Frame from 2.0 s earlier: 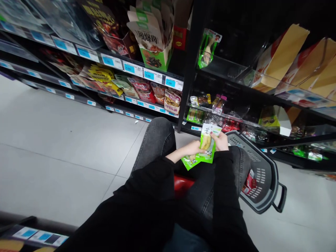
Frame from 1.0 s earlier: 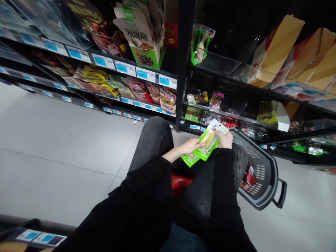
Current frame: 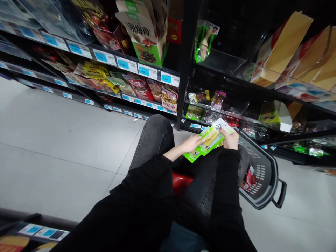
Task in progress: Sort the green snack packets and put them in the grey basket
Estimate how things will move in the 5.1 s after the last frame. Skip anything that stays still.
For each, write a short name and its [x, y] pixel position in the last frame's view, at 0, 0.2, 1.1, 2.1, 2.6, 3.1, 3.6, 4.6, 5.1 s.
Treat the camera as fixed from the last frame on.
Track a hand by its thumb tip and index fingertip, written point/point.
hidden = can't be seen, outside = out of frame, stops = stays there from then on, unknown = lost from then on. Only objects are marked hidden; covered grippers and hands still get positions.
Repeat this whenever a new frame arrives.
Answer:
green and white snack packet: [215, 136] [215, 136] [213, 139] [209, 143] [208, 139] [206, 140] [202, 141] [196, 141] [195, 126]
green and white snack packet: [195, 150] [195, 147] [196, 144] [198, 141] [197, 137] [196, 136] [195, 136] [192, 138] [185, 118]
left hand: [205, 140]/[202, 144] [204, 138]/[202, 141] [205, 138]/[203, 140] [200, 141]/[201, 143] [202, 137]/[201, 137] [200, 136]/[201, 135] [201, 136]/[200, 137] [199, 134]/[196, 136] [191, 121]/[190, 123]
right hand: [220, 128]/[224, 126] [221, 128]/[224, 126] [223, 134]/[224, 132] [214, 139]/[214, 138] [216, 133]/[216, 133] [211, 134]/[213, 133] [207, 134]/[208, 133] [205, 132]/[205, 130] [200, 132]/[202, 133]

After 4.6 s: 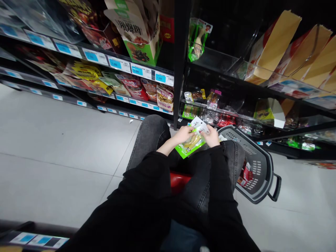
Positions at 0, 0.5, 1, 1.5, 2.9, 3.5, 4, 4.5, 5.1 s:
green and white snack packet: [193, 140] [191, 126] [198, 131] [195, 124] [194, 128] stops
green and white snack packet: [188, 137] [181, 118] [186, 143] [188, 140] [182, 142] [185, 145] stops
left hand: [195, 134]/[193, 136] [187, 120]/[186, 122] [196, 133]/[196, 126] [193, 125]/[192, 123] [195, 130]/[194, 128] [197, 132]/[195, 129] [198, 132]/[197, 130] [196, 131]/[196, 128] [197, 135]/[196, 130]
right hand: [201, 131]/[202, 129] [196, 132]/[198, 132] [208, 128]/[208, 128] [205, 133]/[207, 129] [197, 135]/[198, 134] [195, 134]/[195, 134] [197, 132]/[196, 131] stops

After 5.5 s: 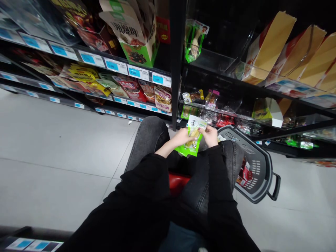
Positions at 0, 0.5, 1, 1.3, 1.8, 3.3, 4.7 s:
green and white snack packet: [195, 134] [195, 136] [194, 135] [194, 133] [194, 133] [190, 128] [191, 129]
left hand: [196, 139]/[195, 134] [197, 136]/[196, 134] [196, 136]/[195, 133] [196, 136]/[195, 130] [196, 135]/[194, 131] [191, 130]/[190, 127] [194, 131]/[192, 128]

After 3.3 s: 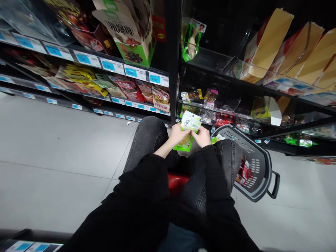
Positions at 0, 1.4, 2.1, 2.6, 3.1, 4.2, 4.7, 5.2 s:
green and white snack packet: [189, 128] [190, 128] [189, 128] [192, 128] [191, 128] [188, 126] [191, 126] [197, 130]
green and white snack packet: [182, 146] [184, 146] [184, 146] [184, 146] [184, 145] [185, 143] [185, 132] [185, 120]
left hand: [189, 130]/[189, 127] [192, 131]/[191, 128] [193, 132]/[191, 129] [194, 134]/[193, 131] [195, 133]/[193, 130] [192, 128]/[190, 127] [183, 118]/[191, 124] [196, 131]/[195, 128]
right hand: [192, 131]/[192, 128] [194, 127]/[193, 126] [194, 127]/[194, 127] [194, 129]/[195, 128] [193, 129]/[193, 129] [193, 128]/[192, 129] [196, 125]/[193, 126] unknown

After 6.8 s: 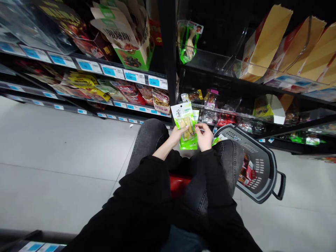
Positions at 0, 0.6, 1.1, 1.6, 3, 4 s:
green and white snack packet: [185, 122] [189, 128] [190, 128] [189, 128] [189, 126] [187, 125]
green and white snack packet: [190, 140] [185, 148] stops
left hand: [190, 126]/[190, 123] [191, 128]/[191, 128] [191, 130]/[192, 127] [189, 133]/[190, 129] [189, 132]/[188, 131] [189, 132]/[188, 133]
right hand: [196, 127]/[192, 126] [192, 134]/[193, 138] [191, 133]/[192, 137] [191, 135]/[194, 139] [192, 133]/[191, 133] [192, 130]/[191, 131]

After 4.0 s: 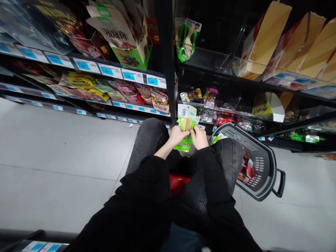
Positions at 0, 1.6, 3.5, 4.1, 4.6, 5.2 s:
green and white snack packet: [186, 124] [191, 123] [248, 155] hidden hidden hidden
green and white snack packet: [183, 146] [184, 147] [194, 129] [191, 128] stops
left hand: [189, 131]/[187, 132] [194, 136]/[193, 131] [192, 131]/[194, 127] [189, 129]/[190, 124] [189, 132]/[189, 129] [188, 132]/[189, 128]

